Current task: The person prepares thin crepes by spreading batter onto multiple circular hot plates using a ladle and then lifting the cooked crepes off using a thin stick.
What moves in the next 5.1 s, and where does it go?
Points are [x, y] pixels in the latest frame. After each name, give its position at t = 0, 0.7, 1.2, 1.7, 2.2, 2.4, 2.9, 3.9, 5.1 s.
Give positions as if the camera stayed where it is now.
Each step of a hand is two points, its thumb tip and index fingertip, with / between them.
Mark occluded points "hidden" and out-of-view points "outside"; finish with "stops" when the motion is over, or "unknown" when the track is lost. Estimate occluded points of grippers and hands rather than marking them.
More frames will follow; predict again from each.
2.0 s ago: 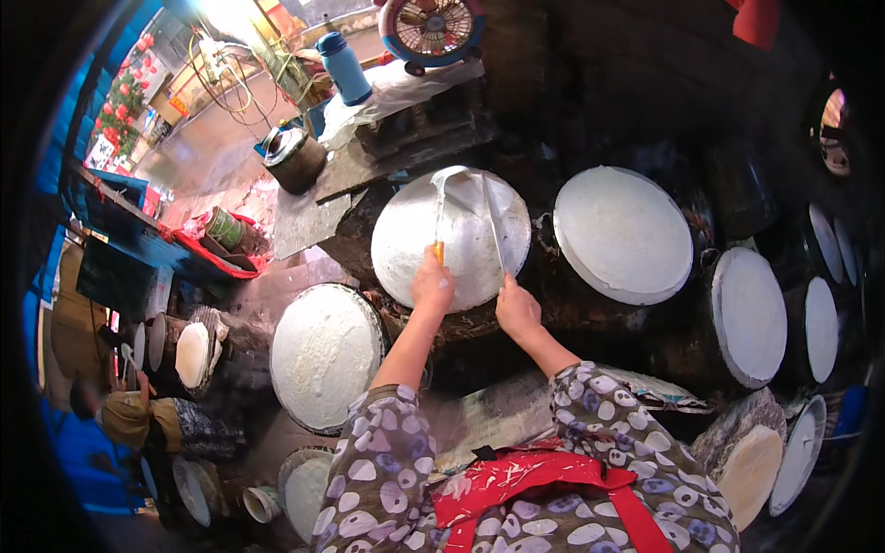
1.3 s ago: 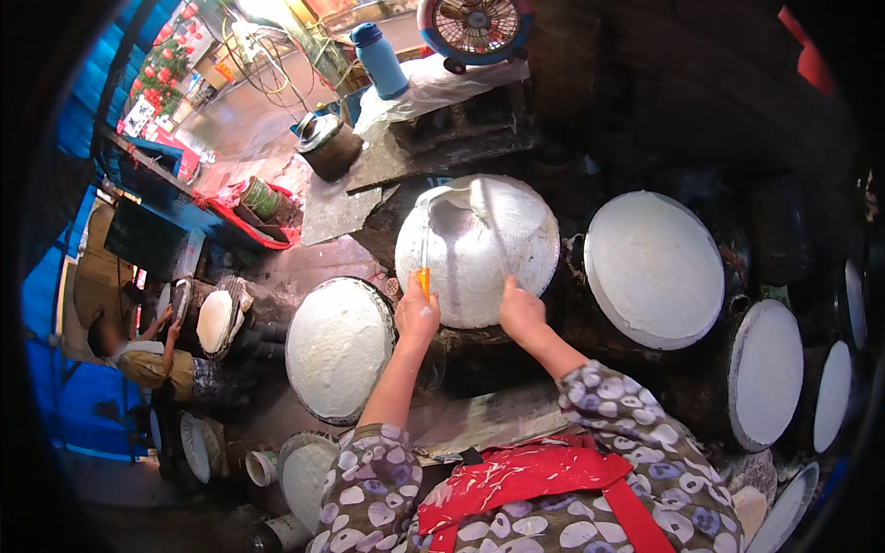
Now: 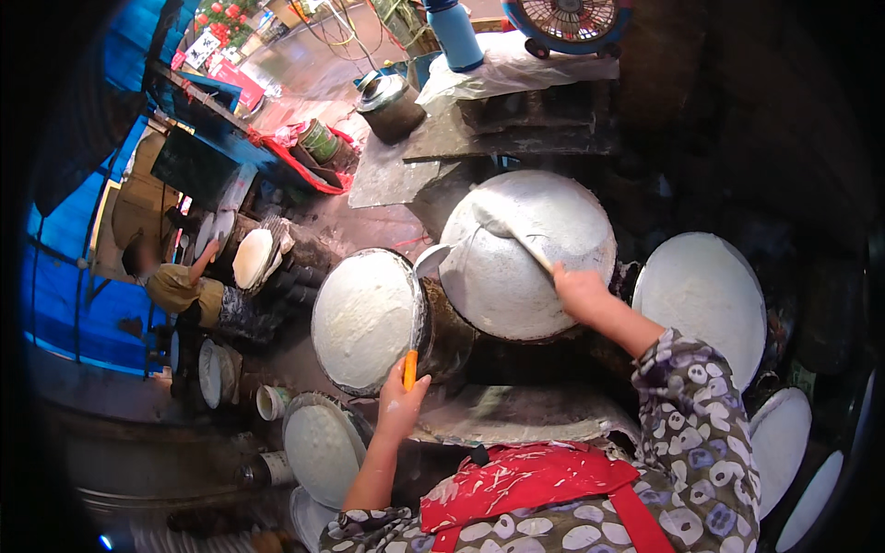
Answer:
metal ladle with orange handle: [416, 318] [404, 354] [428, 328] [409, 326] [412, 346] [418, 347] [434, 344] [446, 336] [460, 326]
long thin spreading blade with wooden handle: [520, 238] [523, 207] [544, 313] [480, 316] [514, 323] [552, 315] [561, 313] [584, 280] [504, 303]
left hand: [425, 379]/[408, 361] [421, 404]/[406, 388] [436, 384]/[419, 360] [420, 400]/[414, 376] [417, 400]/[420, 384] [422, 399]/[427, 383] [436, 387]/[443, 375] [443, 379]/[453, 371] [467, 354]/[466, 358]
right hand: [571, 281]/[565, 260] [573, 251]/[566, 242] [623, 348]/[612, 331] [508, 368]/[513, 365] [539, 379]/[544, 382] [562, 376]/[566, 378] [583, 371]/[586, 374] [585, 333]/[590, 337] [513, 353]/[518, 357]

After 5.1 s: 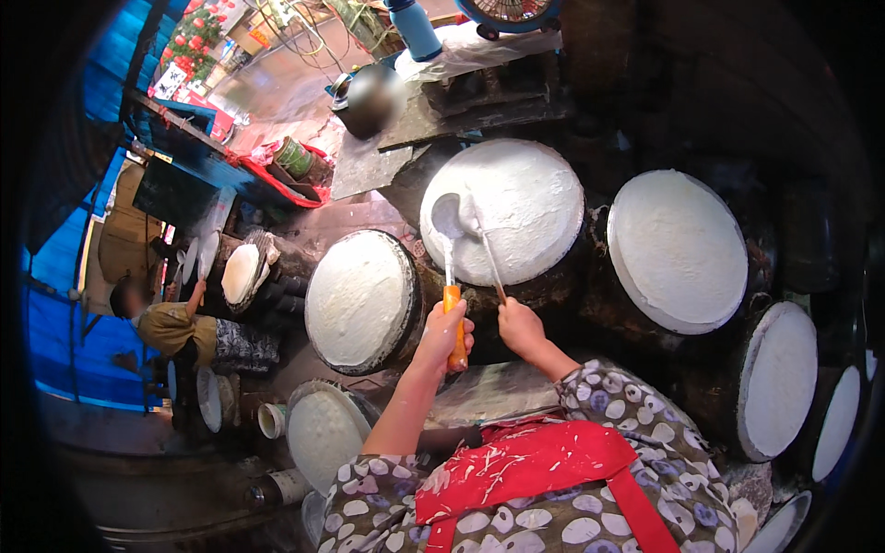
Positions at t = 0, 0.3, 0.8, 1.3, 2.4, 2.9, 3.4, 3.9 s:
metal ladle with orange handle: [449, 276] [418, 279] [394, 288] [426, 320] [524, 364] [526, 376] [549, 376] [606, 375]
long thin spreading blade with wooden handle: [489, 260] [448, 236] [485, 272] [533, 281] [715, 398] [582, 250] [801, 174] hidden
thin round crepe: [679, 249] [679, 249] [679, 249] [679, 249] [679, 249] [681, 242] [745, 209] hidden
left hand: [460, 302]/[460, 308] [414, 305]/[432, 301] [380, 316]/[405, 307] [404, 352]/[436, 347] [498, 385]/[521, 391] [504, 410]/[523, 408] [515, 414]/[537, 413] [559, 389]/[583, 399]
right hand: [505, 307]/[511, 311] [489, 298]/[495, 300] [540, 300]/[544, 300] [566, 329]/[575, 332] [690, 452]/[692, 447] [639, 287]/[640, 282] [769, 258]/[768, 268] unknown

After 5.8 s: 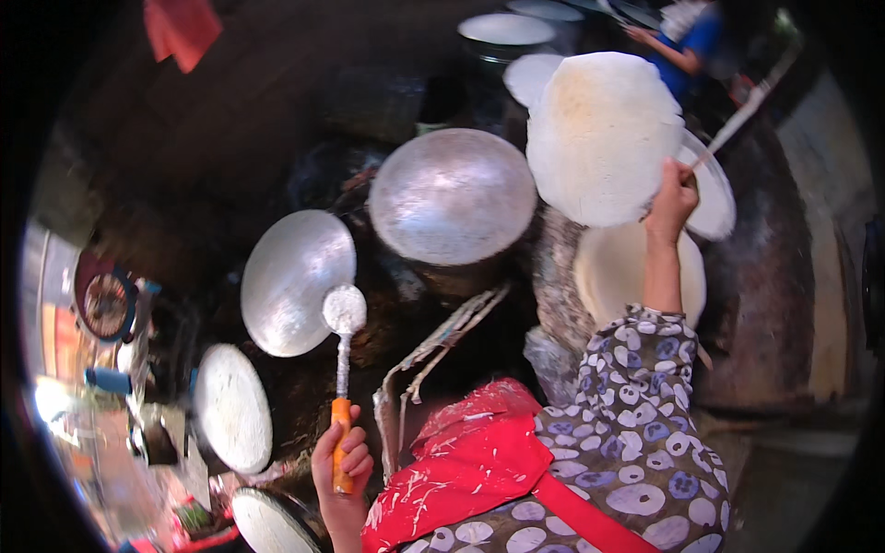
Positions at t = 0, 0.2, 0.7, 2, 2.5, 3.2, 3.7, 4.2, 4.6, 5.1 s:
metal ladle with orange handle: [342, 384] [369, 347] [444, 235] [388, 202] [361, 251] [338, 289] [353, 276] [372, 279] [347, 308] [349, 298]
long thin spreading blade with wooden handle: [740, 118] [761, 299] hidden [479, 175] [447, 188] [446, 214] [460, 236] [473, 253] [475, 258] [487, 238]
thin round crepe: [603, 138] [654, 256] [634, 274] [642, 270] stops
left hand: [333, 424]/[355, 412] [344, 387]/[371, 376] [424, 257]/[446, 261] [401, 246]/[378, 231] [382, 291]/[361, 284] [360, 330]/[350, 326] [372, 318]/[356, 309] [392, 347]/[371, 322] [367, 366]/[360, 351] [364, 351]/[365, 342]
right hand: [665, 164]/[661, 172] [707, 300]/[705, 302] [655, 338]/[649, 346] [505, 220]/[503, 216] [498, 214]/[494, 214] [513, 219]/[509, 220] [543, 249]/[537, 247] [509, 306]/[508, 305] [491, 314]/[494, 319] [521, 301]/[520, 308]

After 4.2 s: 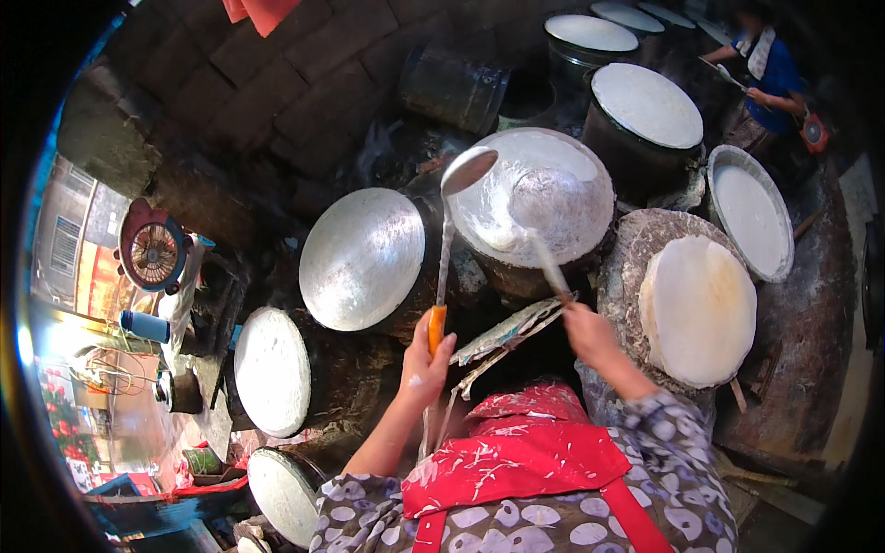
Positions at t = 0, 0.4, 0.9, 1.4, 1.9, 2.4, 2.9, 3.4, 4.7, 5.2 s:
metal ladle with orange handle: [442, 270] [413, 296] [416, 286] [438, 276] [443, 268] [440, 279] [440, 272] [448, 242] [417, 247] [363, 374]
long thin spreading blade with wooden handle: [545, 259] [546, 263] [559, 245] [572, 251] [586, 173] [550, 205] [574, 191] [533, 229] [535, 253] [571, 262]
left hand: [452, 341]/[434, 313] [424, 357]/[418, 340] [424, 341]/[426, 332] [434, 323]/[443, 317] [437, 315]/[445, 312] [436, 324]/[446, 320] [439, 315]/[447, 312] [455, 277]/[451, 281] [403, 285]/[430, 272] [367, 416]/[383, 401]
right hand: [572, 317]/[570, 315] [553, 322]/[554, 327] [583, 314]/[581, 320] [598, 302]/[599, 309] [600, 219]/[602, 224] [572, 273]/[573, 267] [575, 254]/[576, 250] [579, 279]/[577, 275] [568, 290]/[570, 288] [580, 313]/[585, 308]

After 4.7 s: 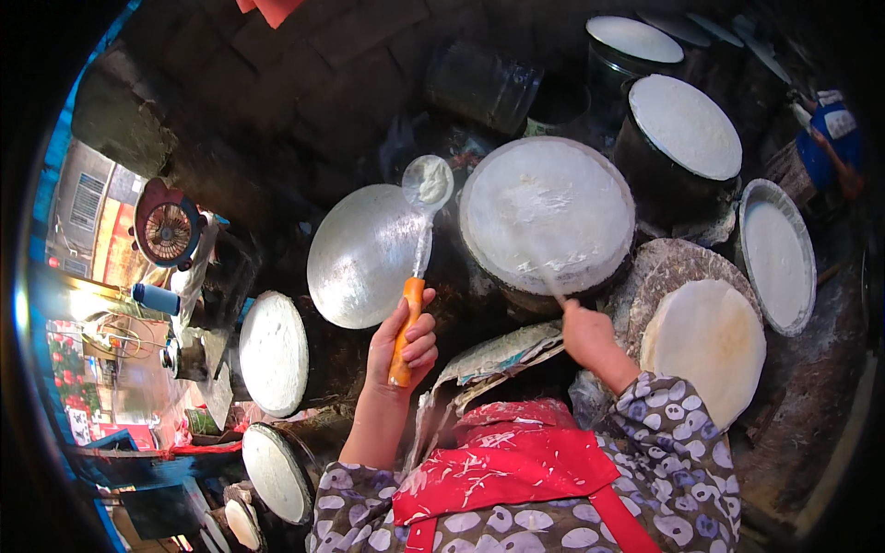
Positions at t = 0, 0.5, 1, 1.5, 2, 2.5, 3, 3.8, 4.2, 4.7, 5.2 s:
metal ladle with orange handle: [418, 265] [354, 380] [333, 478] outside outside outside outside outside hidden outside outside
long thin spreading blade with wooden handle: [546, 274] [583, 289] [453, 324] [373, 480] [421, 523] outside outside outside outside outside [331, 466]
left hand: [399, 303]/[428, 293] [353, 421]/[370, 408] [356, 500]/[363, 485] outside outside outside outside outside unknown
right hand: [574, 318]/[577, 316] [583, 343]/[590, 338] [505, 364]/[507, 352] [411, 451]/[405, 453] [442, 493]/[436, 494] [480, 545]/[490, 540] outside outside outside [436, 551]/[446, 546] [387, 480]/[383, 475]

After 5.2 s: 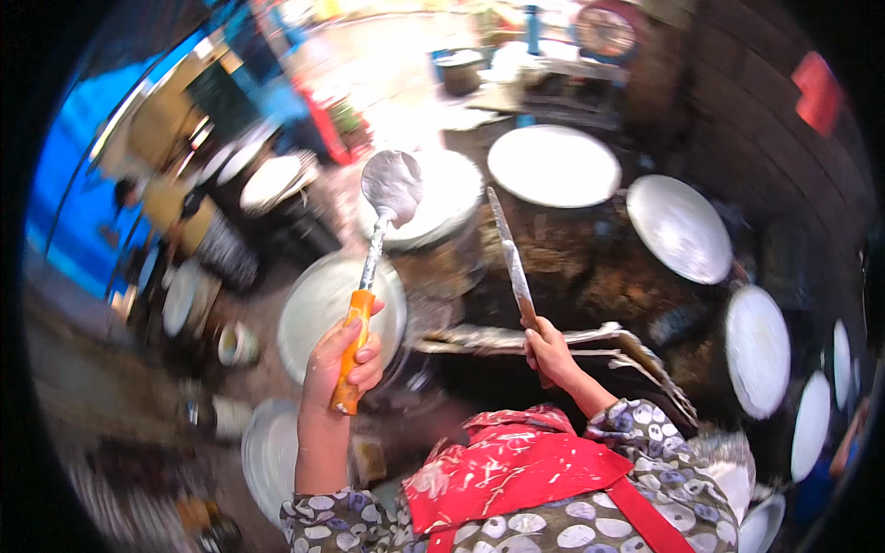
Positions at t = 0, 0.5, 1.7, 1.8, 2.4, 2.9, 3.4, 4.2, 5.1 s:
metal ladle with orange handle: [368, 274] [679, 201] [651, 183] [654, 186] [626, 196] [613, 194] [598, 194] [640, 252] [621, 208]
long thin spreading blade with wooden handle: [513, 263] [702, 259] [707, 259] [691, 235] [697, 232] [672, 235] [676, 251] [712, 309] [693, 285]
left hand: [355, 317]/[384, 305] [672, 215]/[676, 221] [631, 207]/[638, 185] [630, 209]/[636, 185] [607, 225]/[608, 196] [601, 231]/[596, 201] [596, 234]/[584, 214] [613, 287]/[614, 257] [608, 242]/[604, 228]
right hand: [531, 330]/[526, 323] [686, 302]/[684, 297] [689, 286]/[690, 286] [681, 280]/[683, 277] [698, 275]/[700, 267] [698, 283]/[694, 279] [711, 288]/[705, 284] [711, 365]/[712, 358] [671, 328]/[667, 333]

